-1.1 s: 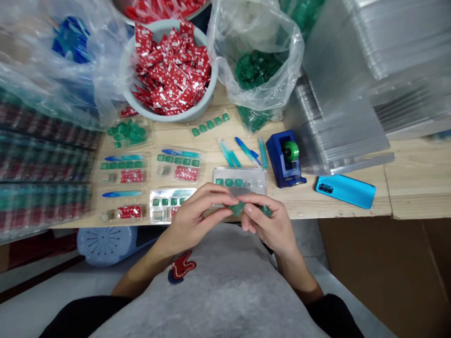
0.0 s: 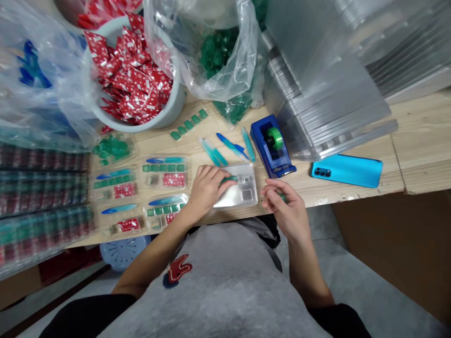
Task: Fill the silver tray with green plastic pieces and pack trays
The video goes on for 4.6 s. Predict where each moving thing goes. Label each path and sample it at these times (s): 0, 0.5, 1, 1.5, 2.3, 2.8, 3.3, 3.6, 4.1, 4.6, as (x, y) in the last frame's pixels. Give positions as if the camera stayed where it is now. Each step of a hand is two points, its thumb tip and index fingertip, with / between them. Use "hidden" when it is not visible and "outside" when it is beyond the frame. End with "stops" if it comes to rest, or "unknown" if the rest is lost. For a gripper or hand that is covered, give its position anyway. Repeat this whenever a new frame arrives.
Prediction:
small green plastic piece: (283, 197) (267, 187) (253, 190) (225, 203) (207, 200) (215, 189) (246, 180) (247, 180) (247, 180) (244, 178)
left hand: (238, 184)/(232, 178) (239, 186)/(242, 179) (239, 191)/(244, 177) (228, 209)/(234, 196) (207, 209)/(212, 193) (221, 198)/(221, 187) (250, 185)/(247, 176) (250, 185)/(250, 177) (221, 184)/(227, 171) (217, 209)/(220, 205)
right hand: (267, 190)/(266, 182) (265, 188)/(263, 177) (281, 181)/(254, 172) (236, 209)/(234, 192) (238, 201)/(238, 184) (267, 190)/(264, 185) (272, 195)/(267, 188) (270, 193)/(264, 186) (252, 185)/(243, 176) (247, 182)/(237, 176)

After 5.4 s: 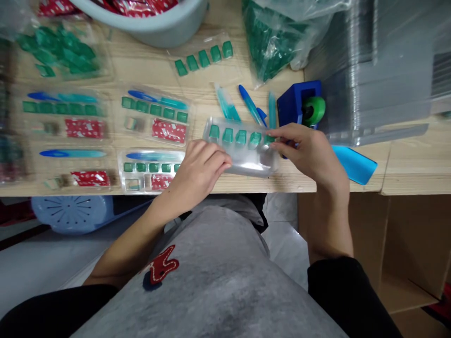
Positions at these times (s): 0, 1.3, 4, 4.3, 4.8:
small green plastic piece: (269, 140) (269, 152) hidden hidden hidden
clear five-slot plastic tray: (240, 147) (246, 157) stops
left hand: (230, 164)/(232, 168) (231, 169)/(227, 174) (230, 168)/(230, 173) (230, 168)/(230, 173) (190, 151)/(201, 133)
right hand: (271, 143)/(263, 137) (266, 155)/(262, 152) outside outside unknown

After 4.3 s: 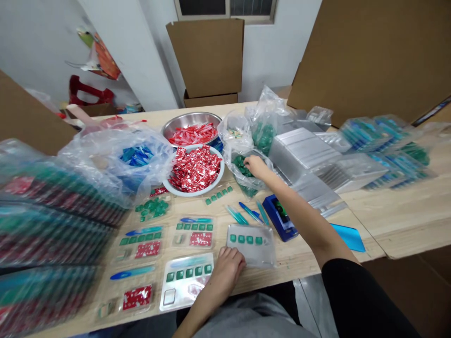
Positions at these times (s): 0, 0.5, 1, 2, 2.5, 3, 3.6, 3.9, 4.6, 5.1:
small green plastic piece: hidden (247, 226) (244, 242) (244, 246) (237, 256) (241, 264) (274, 242) (264, 240) stops
left hand: (243, 261)/(243, 266) (228, 244)/(231, 237) (239, 252)/(241, 244) (171, 207)/(172, 202) (231, 259)/(237, 254) (228, 266)/(233, 265) (245, 269)/(248, 266) (248, 265)/(246, 268) (245, 262)/(244, 270) (248, 266)/(251, 270)
right hand: (239, 163)/(240, 159) (250, 227)/(249, 209) (248, 250)/(246, 235) (246, 252)/(250, 244) (241, 264)/(240, 258) (249, 259)/(244, 260) (274, 247)/(270, 239) (266, 242)/(258, 239) (264, 244)/(259, 237) (280, 261)/(273, 252)

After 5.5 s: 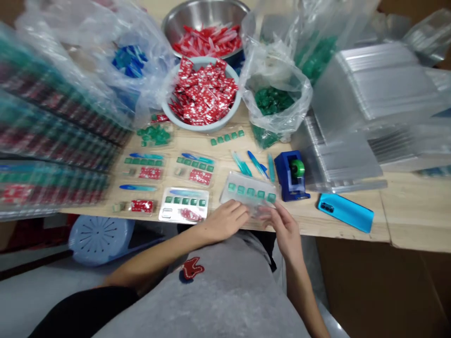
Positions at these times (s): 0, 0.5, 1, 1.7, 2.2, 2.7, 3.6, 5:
small green plastic piece: (261, 194) (262, 193) (257, 193) (256, 187) (264, 186) (249, 188) (209, 195) (142, 190)
small green plastic piece: (271, 197) (276, 198) (271, 197) (273, 189) (283, 191) (266, 194) (238, 205) (157, 190)
clear five-slot plastic tray: (249, 199) (248, 198) (243, 197) (241, 193) (247, 191) (232, 194) (186, 211) (129, 196)
left hand: (247, 218)/(245, 218) (250, 219)/(251, 218) (247, 212)/(246, 216) (254, 210)/(258, 210) (257, 217)/(263, 210) (227, 216)/(232, 214) (172, 216)/(178, 218) (112, 200)/(114, 202)
right hand: (274, 210)/(269, 202) (274, 208)/(270, 205) (273, 206)/(270, 203) (271, 206)/(268, 196) (275, 213)/(273, 200) (264, 213)/(263, 202) (213, 195)/(217, 173) (155, 189)/(163, 193)

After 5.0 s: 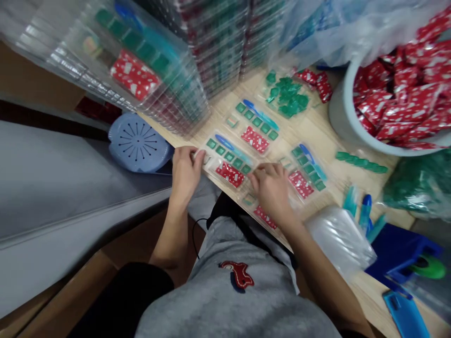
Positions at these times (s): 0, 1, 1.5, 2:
small green plastic piece: (238, 163) (296, 215) (281, 220) (325, 183)
small green plastic piece: (247, 170) (307, 225) (290, 228) (332, 193)
clear five-slot plastic tray: (227, 164) (281, 211) (270, 218) (312, 180)
clear tray with blue pen and red packet: (226, 166) (283, 215) (273, 221) (314, 183)
filled tray with pen, green pieces and red packet: (259, 208) (268, 207) (257, 212) (298, 177)
left hand: (202, 151)/(200, 152) (261, 195)/(257, 183) (254, 199)/(249, 196) (300, 154)/(296, 161)
right hand: (251, 172)/(250, 177) (305, 232)/(309, 213) (291, 238)/(285, 226) (327, 196)/(322, 195)

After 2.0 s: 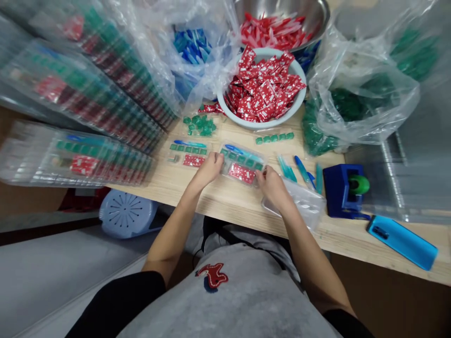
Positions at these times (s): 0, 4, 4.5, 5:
left hand: (221, 153)/(223, 159) (274, 169)/(294, 176) (296, 195)/(283, 169) (254, 190)/(261, 187)
right hand: (256, 170)/(256, 172) (296, 201)/(317, 172) (294, 158)/(277, 140) (328, 210)/(330, 194)

